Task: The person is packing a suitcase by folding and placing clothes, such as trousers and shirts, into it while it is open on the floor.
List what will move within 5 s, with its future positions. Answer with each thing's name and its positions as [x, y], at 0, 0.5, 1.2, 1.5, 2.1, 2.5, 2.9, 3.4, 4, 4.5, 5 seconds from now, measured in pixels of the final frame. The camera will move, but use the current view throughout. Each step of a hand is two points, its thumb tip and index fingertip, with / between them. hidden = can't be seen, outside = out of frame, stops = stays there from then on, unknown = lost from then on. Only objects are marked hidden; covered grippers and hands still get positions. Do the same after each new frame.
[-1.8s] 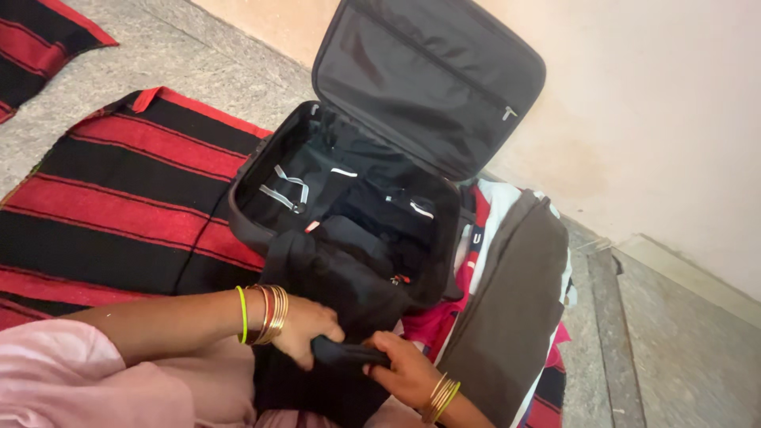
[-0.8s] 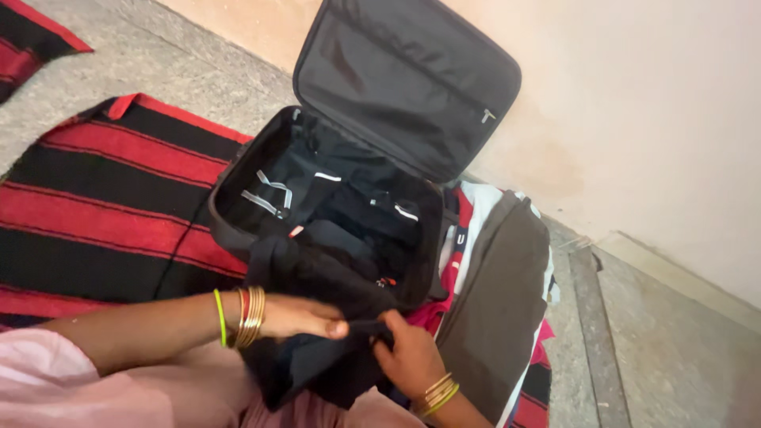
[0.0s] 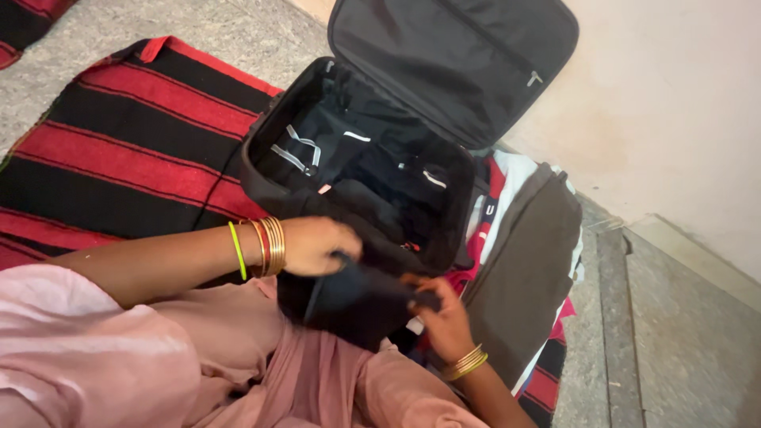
black trousers: [354, 283] [339, 290] [364, 272] [375, 273] [400, 264] [341, 284] [334, 296] [341, 298] [379, 200] [373, 220] [370, 217]
left hand: [338, 271]/[353, 263] [277, 356]/[289, 352] [337, 274]/[350, 242] [358, 249]/[365, 223] [375, 269]/[387, 238] [286, 340]/[300, 328] [302, 239]/[278, 219] [322, 240]/[330, 233] [362, 120]/[344, 93] [324, 239]/[314, 233] [317, 256]/[300, 225]
right hand: [409, 307]/[414, 296] [370, 398]/[363, 383] [425, 282]/[431, 271] [444, 283]/[447, 272] [496, 282]/[498, 274] [378, 362]/[370, 359] [402, 298]/[407, 285] [399, 282]/[395, 270] [479, 205]/[483, 202] [409, 281]/[406, 285] [385, 283]/[389, 279]

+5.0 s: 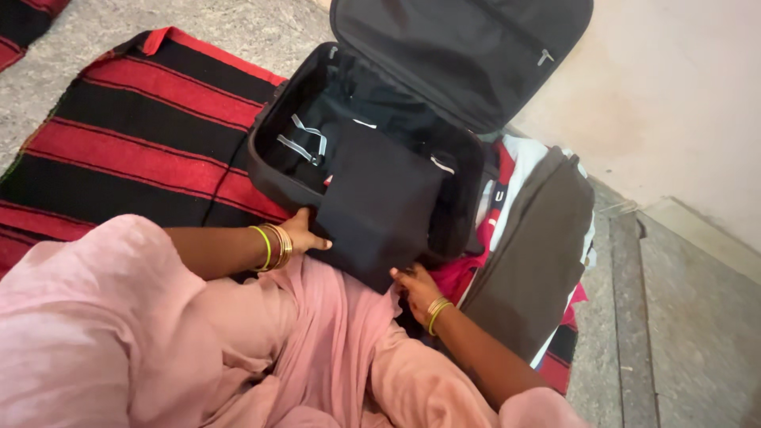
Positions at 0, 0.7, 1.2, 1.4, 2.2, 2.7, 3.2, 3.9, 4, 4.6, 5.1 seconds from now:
left hand: [325, 244]/[307, 213] [349, 210]/[347, 200] [342, 226]/[341, 193] [322, 266]/[339, 217] [323, 261]/[314, 245] [349, 223]/[357, 222] [354, 247]/[378, 215] [372, 203]/[370, 149] [360, 212]/[360, 192] [339, 251]/[339, 211] [338, 286]/[346, 252]
right hand: [393, 270]/[397, 266] [420, 268]/[418, 248] [415, 270]/[414, 256] [404, 282]/[402, 269] [404, 297]/[403, 285] [425, 271]/[416, 269] [411, 287]/[416, 250] [433, 253]/[432, 250] [422, 264]/[421, 263] [397, 276]/[405, 261] [387, 277]/[402, 253]

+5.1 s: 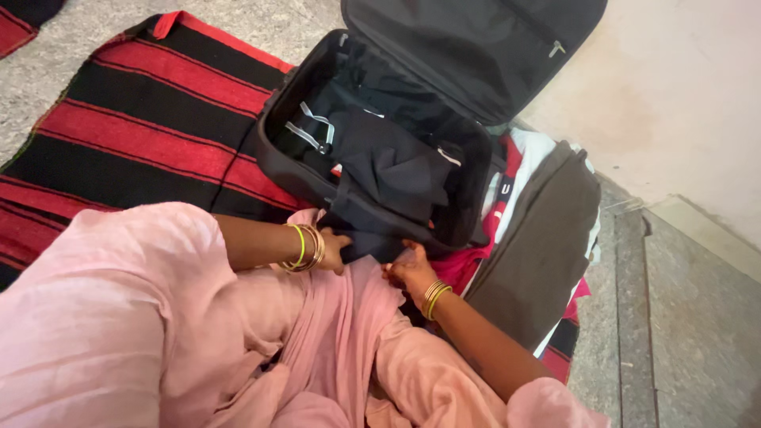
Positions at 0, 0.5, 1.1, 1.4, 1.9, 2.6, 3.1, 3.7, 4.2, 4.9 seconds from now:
black trousers: [384, 193] [384, 192] [385, 188] [381, 194] [380, 203] [377, 214] stops
left hand: [339, 275]/[348, 241] [326, 285]/[332, 269] [331, 243]/[339, 224] [335, 268]/[349, 260] [321, 289]/[338, 282] [332, 218]/[315, 208] [325, 239]/[320, 216] [320, 237]/[329, 216] [316, 227]/[353, 191] [321, 221]/[354, 194]
right hand: [389, 266]/[404, 244] [396, 267]/[399, 266] [396, 279]/[407, 249] [381, 290]/[393, 245] [415, 293]/[405, 284] [417, 260]/[417, 252] [402, 273]/[422, 256] [403, 267]/[425, 222] [407, 272]/[424, 225] [406, 265]/[422, 226]

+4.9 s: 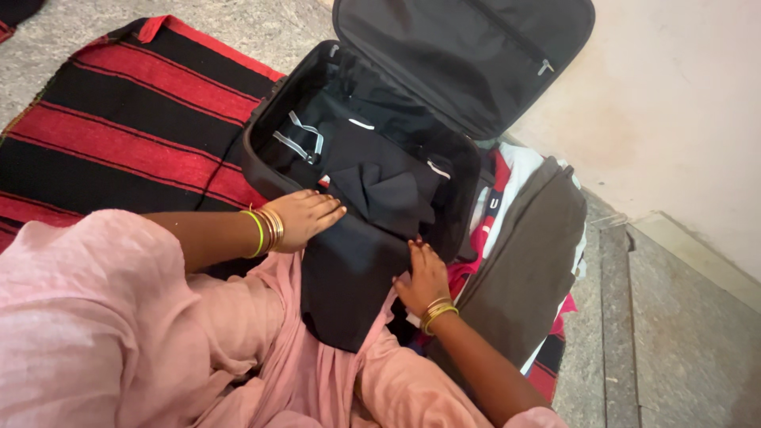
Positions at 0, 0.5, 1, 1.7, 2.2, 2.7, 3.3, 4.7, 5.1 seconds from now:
black trousers: [369, 226] [369, 223] [369, 220] [380, 200] [379, 197] [379, 207] [382, 206] [382, 193] [382, 194]
left hand: [311, 233]/[346, 206] [340, 212]/[341, 195] [317, 232]/[310, 222] [354, 180]/[347, 158] [329, 234]/[321, 212] [348, 208]/[343, 209] [339, 242]/[336, 233] [333, 232]/[350, 203] [323, 233]/[347, 205]
right hand: [397, 278]/[414, 239] [416, 248]/[417, 235] [404, 278]/[405, 270] [440, 240]/[445, 234] [402, 270]/[403, 261] [423, 251]/[424, 252] [401, 271]/[398, 269] [400, 268]/[410, 235] [400, 270]/[409, 241]

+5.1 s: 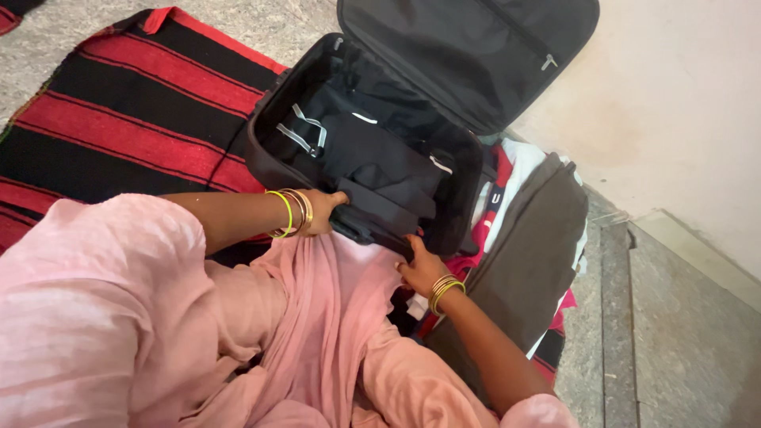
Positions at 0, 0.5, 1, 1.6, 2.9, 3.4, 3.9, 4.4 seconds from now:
black trousers: [380, 190] [382, 192] [376, 203] [369, 217] [373, 224] stops
left hand: [322, 228]/[346, 201] [341, 221]/[349, 205] [313, 251]/[320, 242] [300, 288]/[297, 278] [308, 258]/[306, 229] [343, 217]/[330, 221] [318, 253]/[310, 238] [351, 203]/[345, 178]
right hand: [398, 265]/[407, 238] [411, 253]/[409, 243] [390, 291]/[386, 284] [379, 319]/[382, 322] [388, 304]/[388, 309] [413, 266]/[413, 270] [389, 300]/[392, 306] [420, 253]/[422, 251]

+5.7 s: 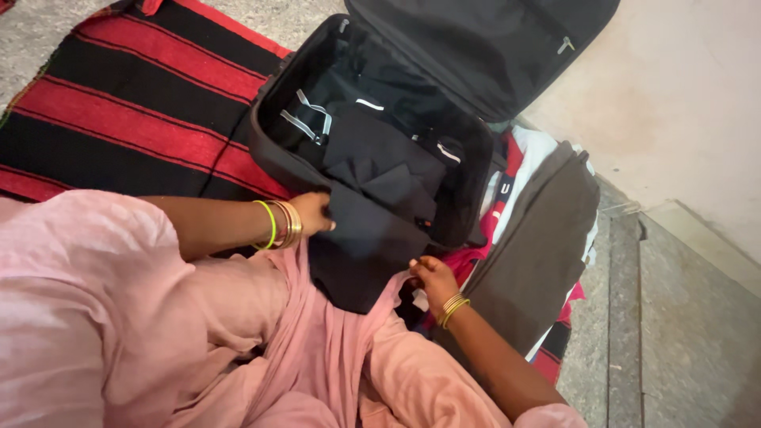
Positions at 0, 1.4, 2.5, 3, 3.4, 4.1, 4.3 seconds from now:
left hand: [332, 227]/[328, 209] [326, 213]/[336, 191] [303, 235]/[305, 227] [303, 207]/[306, 187] [332, 203]/[328, 169] [339, 192]/[332, 161] [335, 198]/[330, 164]
right hand: [412, 264]/[412, 265] [398, 283]/[397, 287] [399, 286]/[397, 289] [421, 266]/[423, 251] [413, 285]/[429, 221] [404, 261]/[432, 210] [400, 257]/[433, 210]

